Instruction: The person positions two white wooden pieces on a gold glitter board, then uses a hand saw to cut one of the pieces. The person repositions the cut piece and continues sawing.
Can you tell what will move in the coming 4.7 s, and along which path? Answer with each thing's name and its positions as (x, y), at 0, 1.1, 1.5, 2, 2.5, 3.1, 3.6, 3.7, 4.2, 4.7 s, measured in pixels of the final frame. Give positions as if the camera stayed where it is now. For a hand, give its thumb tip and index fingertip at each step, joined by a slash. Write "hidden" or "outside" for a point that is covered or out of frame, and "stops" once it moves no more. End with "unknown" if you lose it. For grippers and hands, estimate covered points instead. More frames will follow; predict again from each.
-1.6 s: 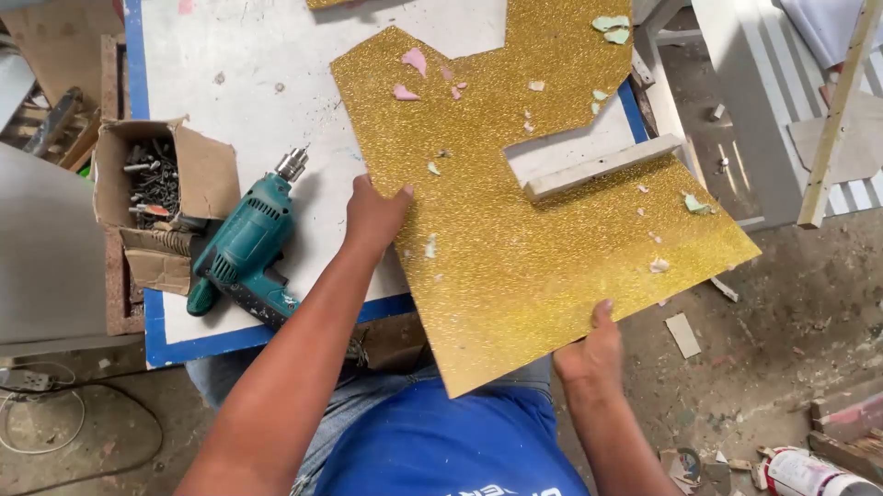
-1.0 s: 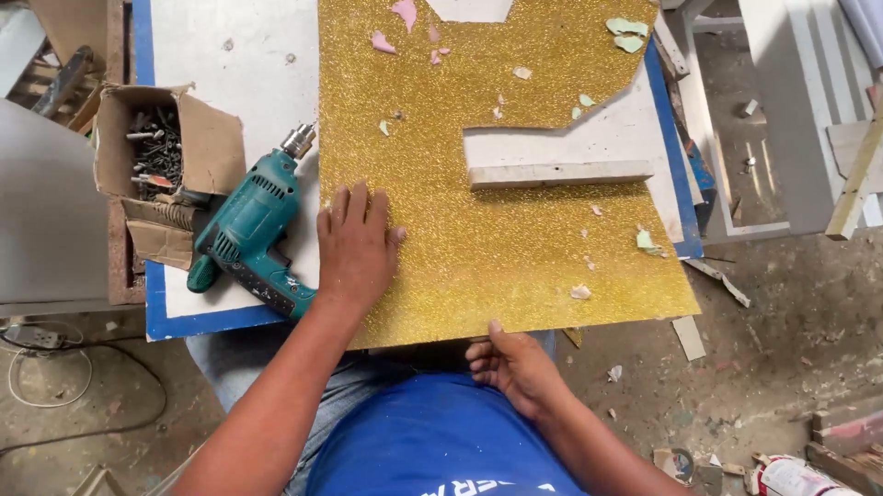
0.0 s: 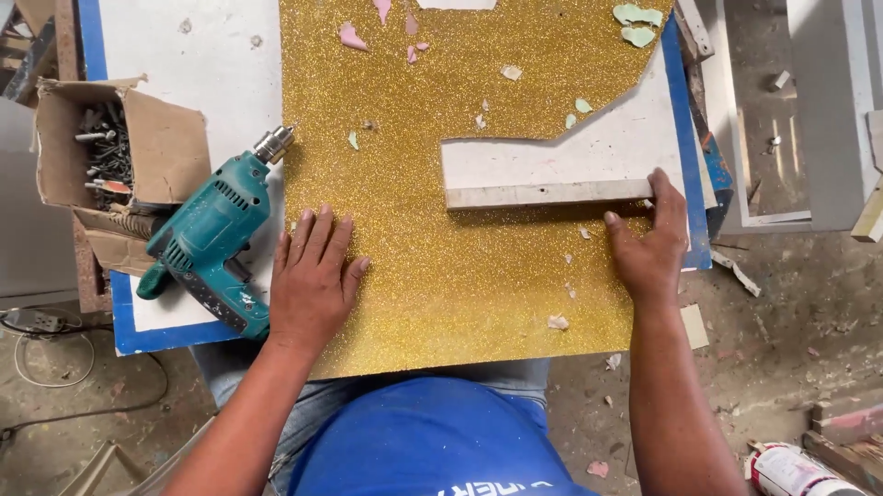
long white wooden piece: (549, 196) (526, 190) (522, 179) (515, 172) (504, 169) (518, 172) (516, 189) (516, 192) (522, 200) (529, 201)
left hand: (369, 260)/(350, 218) (437, 222)/(428, 210) (433, 218)/(428, 202) (422, 211)/(418, 214) (428, 209)/(424, 196) (429, 211)/(425, 190) (431, 212)/(432, 186) (434, 215)/(430, 198) (440, 213)/(427, 201) (430, 214)/(434, 192)
right hand: (611, 213)/(658, 171) (596, 208)/(621, 174) (613, 205)/(626, 172) (614, 204)/(624, 175) (607, 200)/(618, 174) (617, 200)/(625, 170) (594, 209)/(610, 177) (593, 206)/(607, 180) (597, 207)/(614, 182) (661, 200)/(652, 173)

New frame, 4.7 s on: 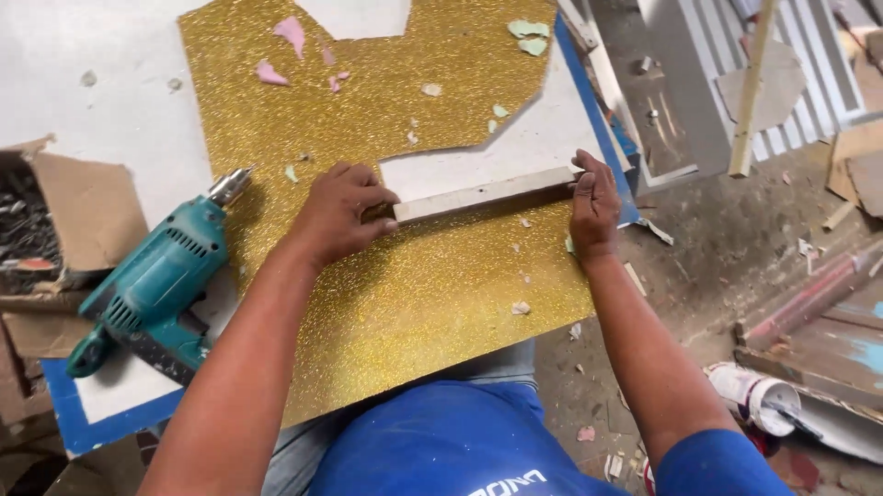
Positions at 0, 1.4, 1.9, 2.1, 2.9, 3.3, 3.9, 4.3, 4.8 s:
left hand: (394, 228)/(392, 206) (379, 197)/(388, 189) (384, 212)/(387, 195) (386, 216)/(381, 187) (393, 218)/(374, 184) (379, 197)/(370, 175) (374, 171)/(366, 171) (375, 179)/(366, 169) (385, 201)/(370, 167)
right hand: (592, 174)/(578, 154) (615, 175)/(594, 154) stops

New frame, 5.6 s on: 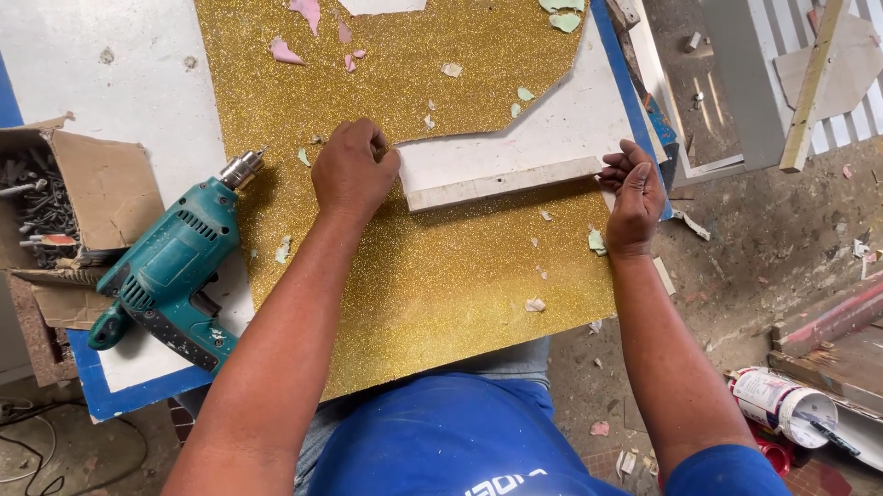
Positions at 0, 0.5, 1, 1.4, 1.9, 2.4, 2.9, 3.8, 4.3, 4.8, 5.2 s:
gold glitter board: (393, 132) (393, 132) (393, 132) (393, 132) (393, 132) (393, 132) (393, 132) (393, 132) (393, 132) (393, 132) (384, 148)
left hand: (387, 161)/(381, 153) (396, 184)/(385, 155) (390, 191)/(388, 159) (400, 202)/(387, 160) (390, 184)/(385, 159) (387, 182)/(386, 159) (385, 188)/(387, 166) (415, 216)/(407, 199) (415, 217)/(406, 199) (464, 218)/(454, 187) (466, 204)/(452, 190)
right hand: (649, 166)/(626, 141) (650, 166)/(625, 141) (648, 166)/(625, 141) (646, 165)/(623, 143) (647, 166)/(623, 142) (650, 166)/(624, 141) (648, 167)/(623, 143) (589, 187)/(595, 147) (586, 193)/(597, 158) (624, 243)/(647, 219) (636, 315)/(677, 308)

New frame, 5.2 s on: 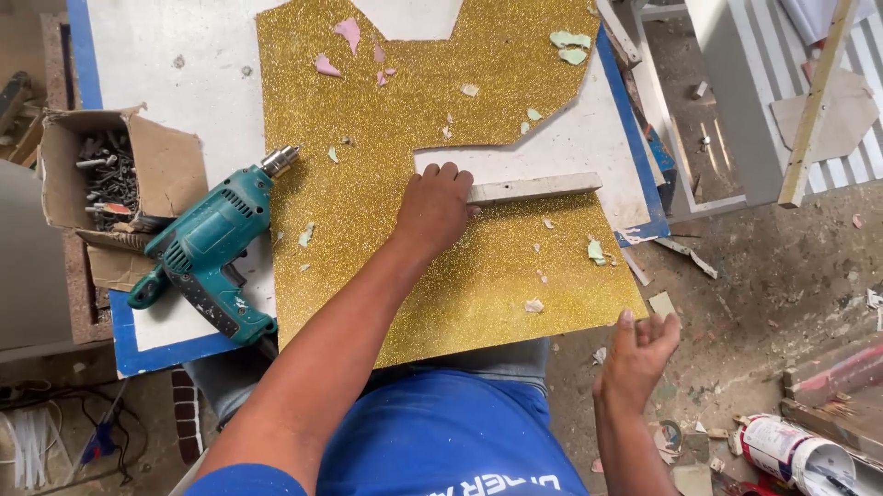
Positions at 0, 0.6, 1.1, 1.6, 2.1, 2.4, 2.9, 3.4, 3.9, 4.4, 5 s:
long white wooden piece: (517, 189) (535, 179) (534, 178) (534, 173) (535, 171) (532, 172) (528, 185) (528, 185) (528, 185) (528, 185) (535, 180)
short white wooden piece: (617, 32) (617, 32) (617, 32) outside outside (668, 0) (494, 217) (427, 248) (459, 248) (434, 107) (426, 134)
left hand: (476, 205)/(464, 193) (484, 205)/(481, 182) (470, 210)/(454, 183) (469, 210)/(449, 190) (470, 208)/(450, 188) (469, 209)/(449, 185) (402, 195)/(393, 173) (411, 231)/(388, 202) (437, 292)/(421, 266) (431, 158)/(417, 155) (440, 162)/(405, 143)
right hand: (630, 315)/(670, 313) (620, 308)/(613, 325) (702, 113)/(698, 112) (625, 67)/(638, 29) (669, 56)/(669, 46) (695, 80)/(679, 73) (524, 280)/(532, 259) (493, 286)/(497, 262) (530, 244)/(539, 205) (496, 250)/(508, 210) (475, 212)/(479, 182)

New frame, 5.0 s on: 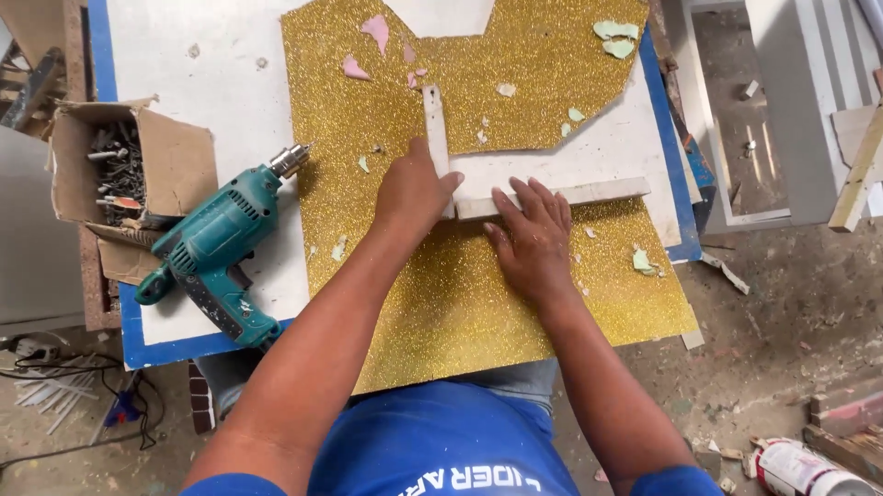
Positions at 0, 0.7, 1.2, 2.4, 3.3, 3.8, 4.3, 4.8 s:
left hand: (454, 172)/(418, 148) (451, 221)/(461, 187) (458, 223)/(461, 183) (456, 222)/(459, 181) (455, 219)/(461, 180) (460, 221)/(456, 181) (456, 225)/(455, 182) (450, 226)/(455, 180)

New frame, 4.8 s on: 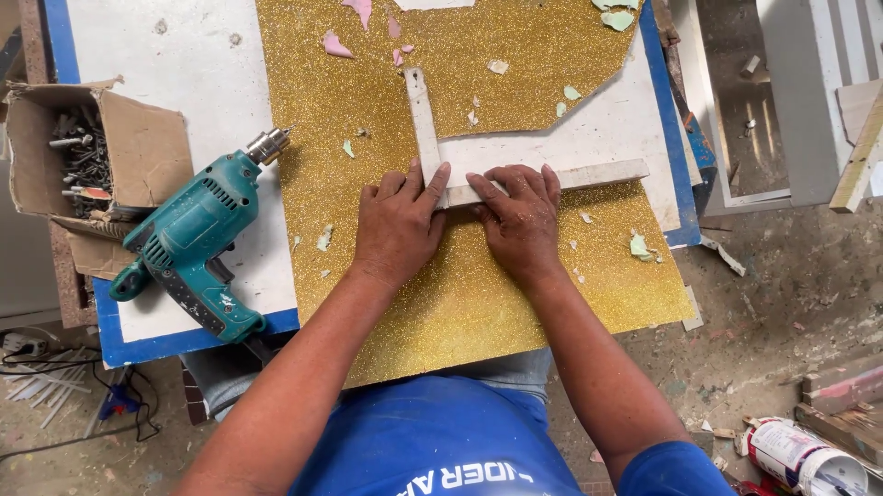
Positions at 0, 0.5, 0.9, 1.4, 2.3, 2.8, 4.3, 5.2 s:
gold glitter board: (410, 149) (410, 149) (410, 149) (410, 149) (410, 149) (410, 167) (513, 165) (509, 192)
long white wooden piece: (549, 180) (548, 182) (549, 180) (550, 179) (547, 183) (547, 185) (666, 195) (612, 211)
left hand: (441, 215)/(445, 167) (445, 214)/(446, 170) (443, 211)/(446, 168) (441, 214)/(446, 168) (265, 229)/(223, 147) (303, 226)/(264, 179) (372, 278)/(331, 247) (256, 229)/(202, 146)
right hand: (472, 205)/(470, 179) (472, 206)/(471, 179) (472, 206)/(471, 178) (471, 206)/(470, 179) (472, 205)/(469, 180) (478, 210)/(474, 181) (654, 206)/(652, 178) (599, 238)/(614, 217)

